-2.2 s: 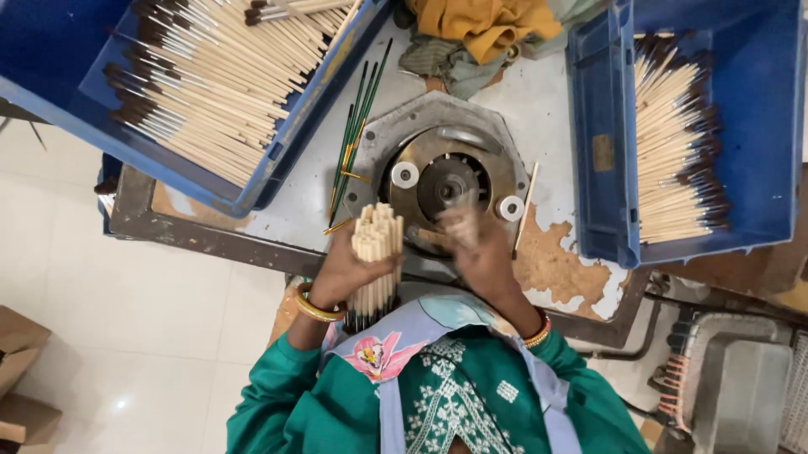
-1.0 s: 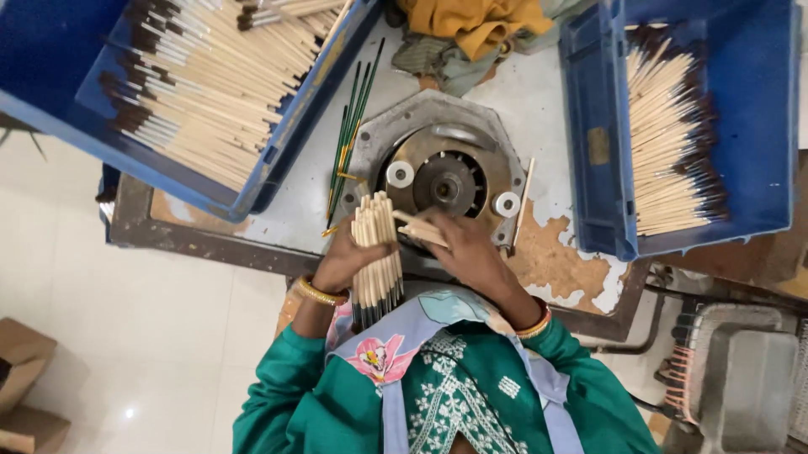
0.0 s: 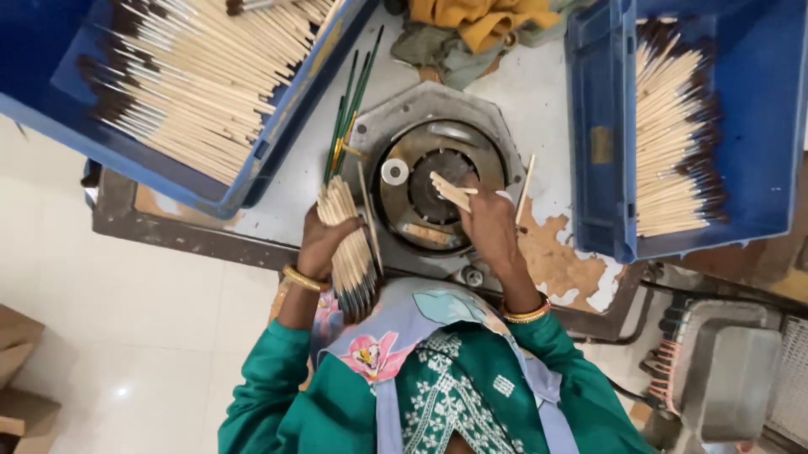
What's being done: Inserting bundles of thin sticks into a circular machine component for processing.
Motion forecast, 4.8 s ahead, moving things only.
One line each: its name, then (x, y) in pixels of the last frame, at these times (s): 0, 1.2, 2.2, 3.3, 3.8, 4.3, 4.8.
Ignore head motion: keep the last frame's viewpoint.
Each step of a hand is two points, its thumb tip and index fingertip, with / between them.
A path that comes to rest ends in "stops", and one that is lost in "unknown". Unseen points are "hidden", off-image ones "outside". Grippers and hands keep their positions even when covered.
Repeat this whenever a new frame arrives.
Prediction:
large bundle of wooden paintbrushes: (348, 246) (374, 248) (352, 259) (363, 250) (374, 247) (357, 253) (390, 248)
small bunch of wooden paintbrushes: (457, 195) (426, 237) (452, 191) (453, 188) (501, 213) (451, 192) (427, 247)
left hand: (360, 227)/(352, 204) (391, 249)/(386, 207) (366, 241)/(356, 216) (376, 244)/(372, 223) (398, 255)/(391, 224) (373, 241)/(363, 214) (406, 257)/(402, 225)
right hand: (465, 210)/(464, 184) (434, 240)/(424, 226) (455, 198)/(457, 176) (458, 200)/(466, 175) (493, 222)/(481, 205) (455, 203)/(470, 177) (431, 257)/(431, 240)

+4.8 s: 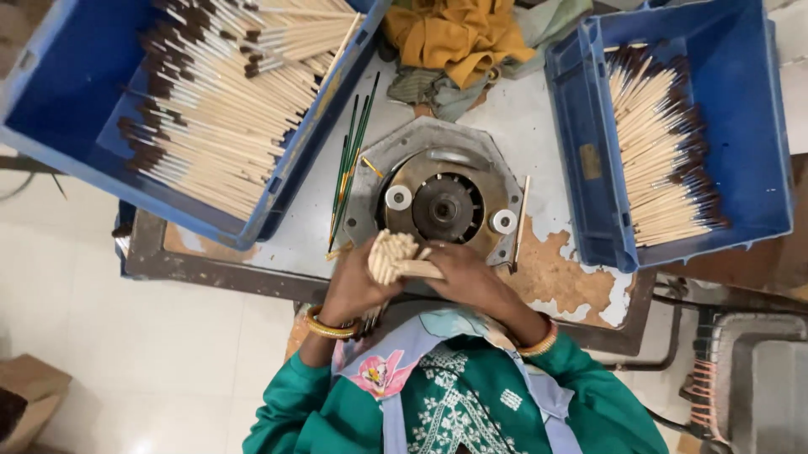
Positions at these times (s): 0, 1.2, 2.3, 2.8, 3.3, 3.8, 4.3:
large bundle of wooden paintbrushes: (385, 271) (388, 274) (360, 279) (354, 275) (377, 278) (339, 281) (352, 275)
small bunch of wooden paintbrushes: (420, 269) (435, 265) (525, 191) (623, 194) hidden hidden hidden
small bunch of wooden paintbrushes: hidden hidden hidden hidden hidden (476, 210) (451, 207)
single wooden paintbrush: hidden hidden (545, 169) (516, 215) stops
left hand: (401, 279)/(395, 248) (406, 282)/(401, 243) (355, 248)/(364, 242) (360, 252)/(352, 236) (395, 275)/(379, 245) (333, 244)/(336, 237) (360, 250)/(357, 241)
right hand: (426, 277)/(424, 261) (439, 280)/(435, 258) (517, 208)/(538, 190) (605, 202)/(633, 184) (536, 203)/(535, 190) (495, 217)/(492, 210) (447, 208)/(459, 205)

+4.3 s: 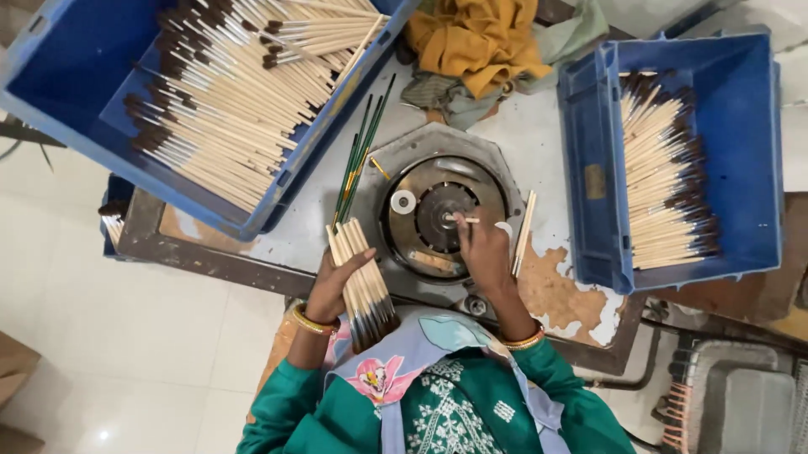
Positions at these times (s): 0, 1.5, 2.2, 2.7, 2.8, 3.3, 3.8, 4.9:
large bundle of wooden paintbrushes: (360, 280) (369, 268) (360, 268) (364, 262) (375, 265) (362, 267) stops
small bunch of wooden paintbrushes: (462, 219) (465, 209) (446, 206) (462, 200) (428, 235) (448, 210) stops
left hand: (370, 255)/(367, 246) (390, 263)/(379, 242) (369, 249)/(365, 232) (384, 252)/(374, 230) (400, 261)/(390, 231) (380, 255)/(368, 236) (380, 253)/(371, 233) (371, 252)/(362, 232)
right hand: (459, 219)/(470, 217) (461, 221)/(456, 206) (457, 221)/(458, 202) (456, 216)/(455, 200) (433, 236)/(433, 214) (461, 223)/(464, 198) (455, 218)/(461, 200) (455, 217)/(460, 194)

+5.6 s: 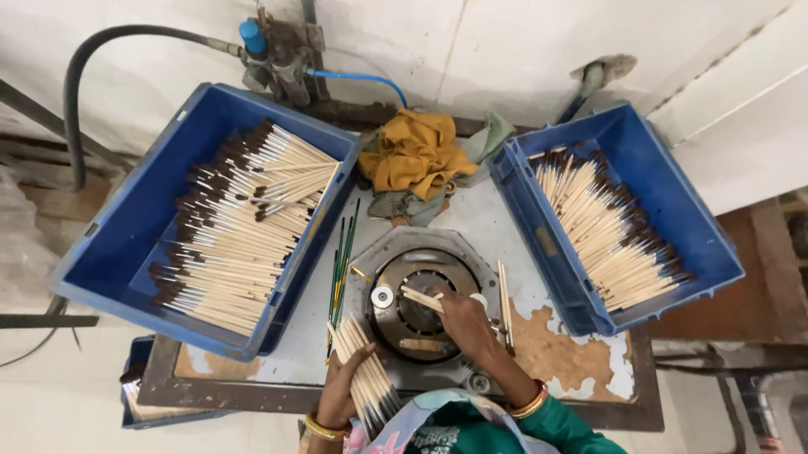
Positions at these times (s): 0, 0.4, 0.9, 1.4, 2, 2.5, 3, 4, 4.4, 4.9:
small bunch of wooden paintbrushes: (427, 300) (423, 295) (457, 300) (424, 302) (437, 315) (427, 302) (406, 344) (435, 302) (447, 308) (433, 312)
left hand: (367, 350)/(368, 341) (373, 355)/(372, 349) (380, 343)/(370, 327) (364, 346)/(364, 342) (386, 355)/(377, 337) (366, 347)/(362, 340) (399, 369)/(393, 344) (383, 358)/(377, 345) (384, 352)/(382, 344) (382, 367)/(372, 347)
right hand: (439, 310)/(433, 291) (433, 304)/(433, 283) (438, 313)/(424, 297) (433, 310)/(434, 295) (433, 323)/(427, 306) (437, 311)/(436, 291) (414, 348)/(413, 322) (436, 316)/(436, 297) (447, 319)/(439, 299) (443, 318)/(444, 300)

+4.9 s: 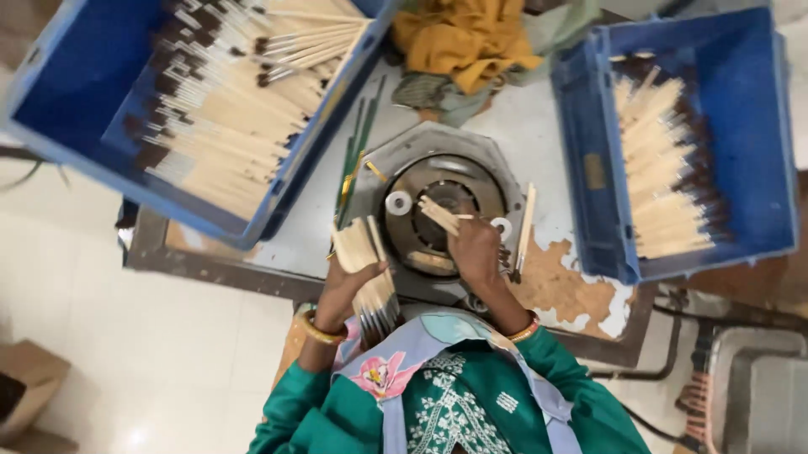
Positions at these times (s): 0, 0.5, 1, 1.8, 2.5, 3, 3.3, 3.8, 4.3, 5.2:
large bundle of wooden paintbrushes: (367, 275) (384, 280) (364, 277) (365, 260) (371, 274) (369, 268) (368, 276) (370, 277) (366, 274) (387, 282)
small bunch of wooden paintbrushes: (444, 218) (431, 268) (451, 222) (494, 229) (450, 219) (482, 226) (450, 228) (456, 231) (446, 227) (439, 273)
left hand: (382, 266)/(373, 244) (408, 283)/(401, 252) (372, 260)/(371, 251) (384, 249)/(379, 242) (389, 272)/(384, 258) (386, 257)/(386, 250) (380, 272)/(380, 262) (389, 282)/(381, 261) (380, 267)/(381, 261) (411, 291)/(408, 262)
right hand: (454, 226)/(460, 207) (436, 274)/(430, 257) (461, 230)/(463, 205) (470, 242)/(453, 224) (458, 228)/(462, 203) (475, 245)/(470, 230) (460, 240)/(463, 210) (453, 243)/(455, 219) (459, 235)/(457, 208) (441, 285)/(435, 269)

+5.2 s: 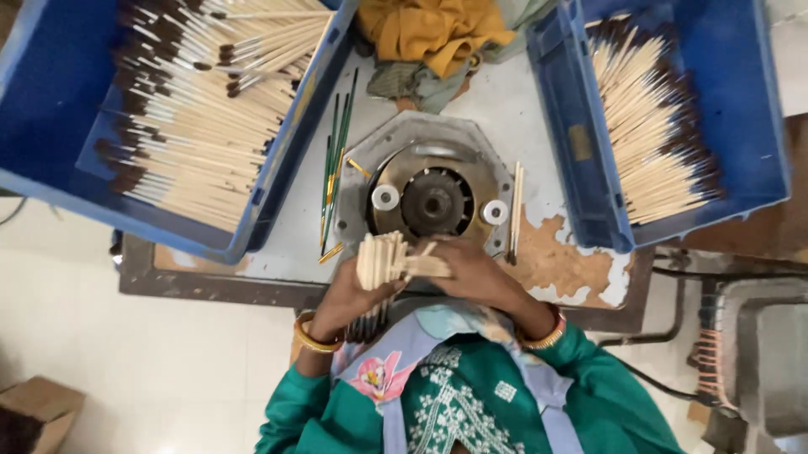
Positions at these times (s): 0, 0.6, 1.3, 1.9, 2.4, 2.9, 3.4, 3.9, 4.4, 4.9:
large bundle of wooden paintbrushes: (376, 277) (353, 270) (384, 266) (371, 259) (396, 268) (428, 279) (367, 262) (354, 296) (385, 305) (362, 304)
small bunch of wooden paintbrushes: (427, 265) (436, 215) (457, 211) (440, 220) (669, 182) hidden hidden hidden hidden hidden
small bunch of wooden paintbrushes: hidden hidden hidden hidden hidden (421, 264) (512, 225) (447, 231) (423, 285) (449, 236)
left hand: (401, 285)/(396, 255) (365, 264)/(362, 253) (402, 271)/(396, 257) (400, 279)/(385, 254) unknown
right hand: (430, 277)/(423, 261) (444, 232)/(448, 198) (437, 224)/(441, 226) (424, 226)/(415, 220) (653, 180)/(652, 172) (428, 278)/(416, 254) (521, 229)/(514, 223) (438, 230)/(450, 227) (427, 300)/(417, 275) (457, 241)/(455, 225)

